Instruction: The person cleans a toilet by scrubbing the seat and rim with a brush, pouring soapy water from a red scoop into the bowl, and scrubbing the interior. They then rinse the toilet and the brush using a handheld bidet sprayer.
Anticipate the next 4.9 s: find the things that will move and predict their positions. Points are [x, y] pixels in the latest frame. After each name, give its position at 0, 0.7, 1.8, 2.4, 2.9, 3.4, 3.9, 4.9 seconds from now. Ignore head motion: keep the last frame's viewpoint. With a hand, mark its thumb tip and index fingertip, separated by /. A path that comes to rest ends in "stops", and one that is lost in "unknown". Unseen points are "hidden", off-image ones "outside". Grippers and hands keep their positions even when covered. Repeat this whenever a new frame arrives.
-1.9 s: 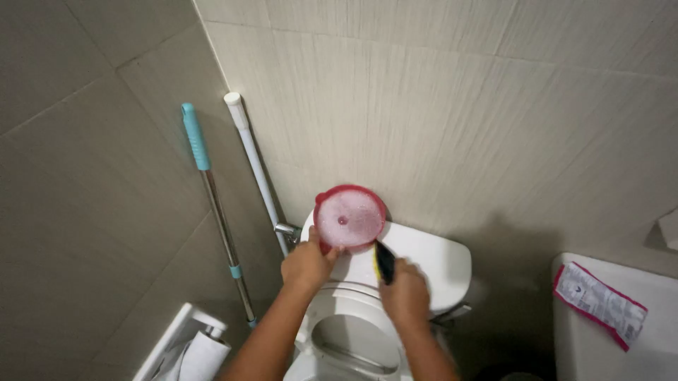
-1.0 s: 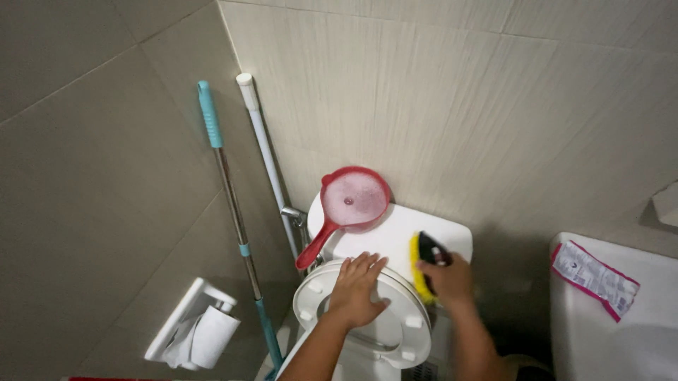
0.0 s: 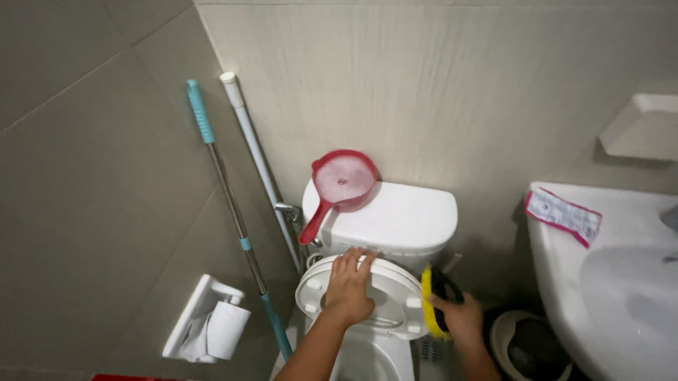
yellow and black scrub brush: [438, 301] [439, 313] [442, 331] [328, 275] [338, 286] [355, 275] [314, 290] [297, 288]
white toilet seat with lid: [362, 297] [372, 309] [371, 316] [358, 321] [354, 321] [350, 323] [347, 301] [348, 311]
left hand: [363, 300]/[372, 252] [379, 317]/[380, 267] [356, 307]/[373, 273] [326, 307]/[317, 263] [323, 292]/[317, 263] [341, 294]/[341, 279] [306, 294]/[303, 292] [302, 286]/[289, 289]
right hand: [429, 297]/[443, 293] [435, 309]/[448, 311] [447, 324]/[446, 327] [330, 291]/[345, 276] [351, 284]/[358, 271] [349, 300]/[364, 282] [354, 257]/[361, 237] [358, 278]/[357, 262]

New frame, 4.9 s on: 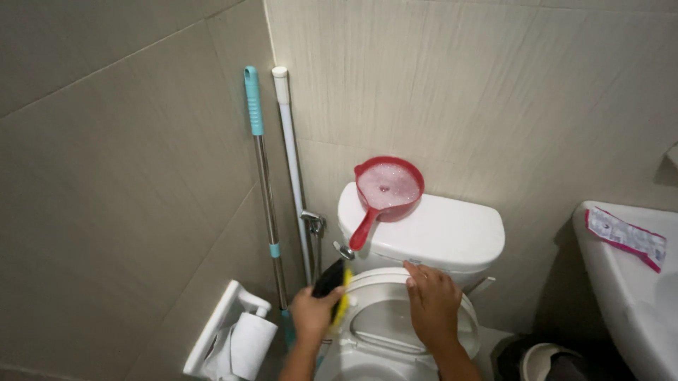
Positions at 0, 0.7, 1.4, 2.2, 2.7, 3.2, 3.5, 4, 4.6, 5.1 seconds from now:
yellow and black scrub brush: [335, 291] [331, 283] [321, 301] [367, 276] [399, 270] [481, 285] [490, 280] [487, 311] [423, 258] [458, 287]
white toilet seat with lid: [400, 315] [400, 304] [402, 315] [426, 318] [430, 320] [408, 312] [428, 308] [421, 303] [422, 292] [418, 291]
left hand: [341, 289]/[325, 292] [334, 279]/[321, 284] [330, 299]/[311, 305] [378, 286]/[349, 285] [408, 285]/[378, 281] [483, 307]/[464, 292] [483, 308]/[477, 289] [482, 355]/[485, 324] [401, 298]/[398, 242] [408, 300]/[398, 236]
right hand: [411, 280]/[407, 263] [346, 280]/[349, 263] [382, 277]/[385, 265] [452, 285]/[448, 273] [459, 291]/[454, 276] [465, 302]/[473, 271] [488, 288]/[475, 267] [490, 323]/[484, 319] [431, 280]/[429, 269] [463, 308]/[459, 292]

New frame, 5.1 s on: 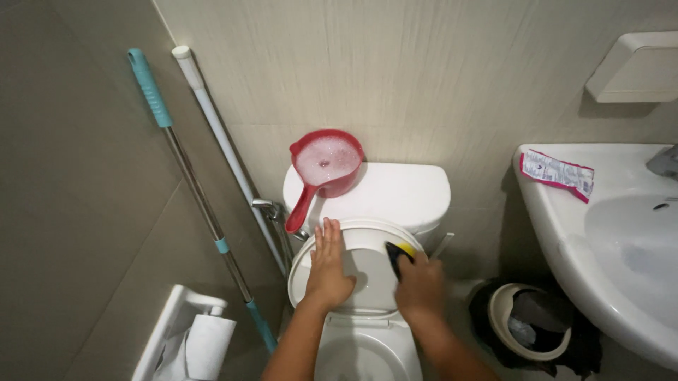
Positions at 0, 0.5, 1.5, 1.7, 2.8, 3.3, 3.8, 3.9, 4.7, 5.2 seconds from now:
yellow and black scrub brush: [402, 258] [410, 273] [313, 266] [362, 251] [381, 254] [408, 270] [411, 279] [420, 298] [428, 285] [385, 313]
left hand: [350, 280]/[333, 219] [346, 281]/[334, 220] [273, 312]/[271, 264] [273, 315]/[272, 270] [307, 334]/[311, 281] [364, 330]/[367, 277] [376, 316]/[380, 276] [374, 314]/[377, 274] [369, 322]/[359, 278] [316, 318]/[295, 291]
right hand: [407, 279]/[403, 264] [411, 291]/[410, 269] [321, 284]/[319, 277] [352, 285]/[364, 259] [380, 274]/[388, 260] [401, 283]/[413, 279] [404, 292]/[416, 289] [410, 306]/[420, 306] [419, 294]/[430, 292] [381, 320]/[393, 314]

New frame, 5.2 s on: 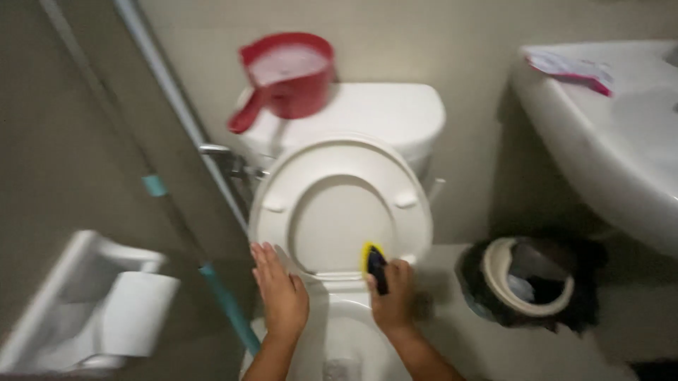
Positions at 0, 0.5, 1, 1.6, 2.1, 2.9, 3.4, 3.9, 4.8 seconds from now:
yellow and black scrub brush: [375, 266] [265, 271] [272, 275] [326, 289] [375, 287] [347, 282] [351, 293] [307, 284] [388, 219]
left hand: [291, 275]/[263, 243] [224, 285]/[201, 249] [239, 292]/[223, 252] [279, 305]/[269, 261] [294, 309]/[288, 267] [304, 299]/[302, 261] [295, 299]/[281, 258] [294, 292]/[266, 259] [301, 258]/[297, 202]
right hand: [370, 274]/[384, 266] [274, 289]/[265, 274] [284, 293]/[277, 277] [326, 302]/[330, 299] [381, 302]/[381, 293] [343, 298]/[345, 294] [359, 309]/[359, 307] [306, 308]/[311, 288] [390, 246]/[396, 224]

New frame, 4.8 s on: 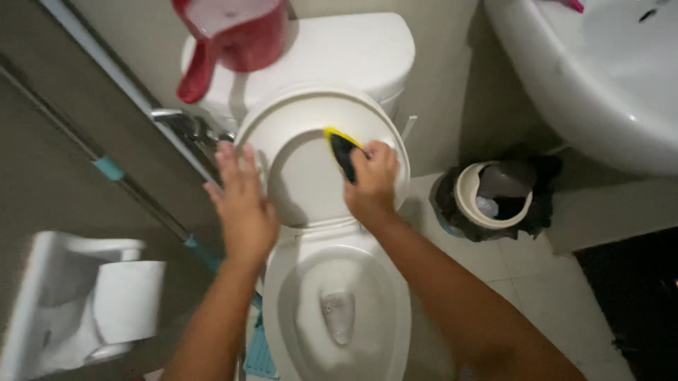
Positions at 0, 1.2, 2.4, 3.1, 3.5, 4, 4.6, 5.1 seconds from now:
red plastic scoop: [233, 30] [233, 30] [233, 30] [233, 30] [233, 30] [233, 30] [222, 35] [216, 25]
yellow and black scrub brush: [345, 153] [395, 150] [327, 148] [330, 154] [337, 152] [385, 100] [352, 96] [330, 108]
left hand: [260, 206]/[244, 148] [279, 181]/[229, 111] [305, 176]/[261, 84] [304, 175]/[254, 82] [304, 171]/[254, 81] [272, 99]/[254, 76] [233, 84]/[240, 93] [236, 52]/[231, 59]
right hand: [351, 181]/[354, 158] [402, 168]/[403, 149] [338, 139]/[343, 131] [339, 144]/[347, 139] [349, 141]/[355, 138] [405, 84]/[405, 98] [339, 89]/[350, 69] [317, 101]/[325, 80]

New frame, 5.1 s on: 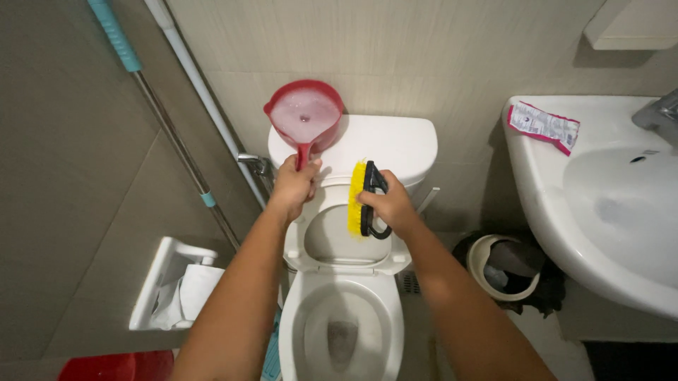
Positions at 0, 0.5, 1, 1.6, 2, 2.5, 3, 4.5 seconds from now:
red plastic scoop: [304, 117] [304, 142] [267, 180] [282, 234] [308, 229] [340, 195] [349, 188] [303, 369]
yellow and black scrub brush: [367, 199] [370, 208] [378, 224] [354, 252] [379, 239] [429, 139] [416, 140] [373, 342]
left hand: [319, 161]/[314, 161] [311, 197]/[307, 194] [281, 245]/[276, 236] [281, 316]/[279, 300] [313, 314]/[308, 301] [371, 265]/[361, 257] [380, 263]/[370, 255] outside
right hand: [359, 196]/[367, 180] [362, 206]/[372, 179] [371, 217]/[383, 201] [353, 241]/[360, 232] [380, 229]/[384, 220] [440, 133]/[443, 127] [439, 125]/[427, 133] [370, 325]/[374, 329]

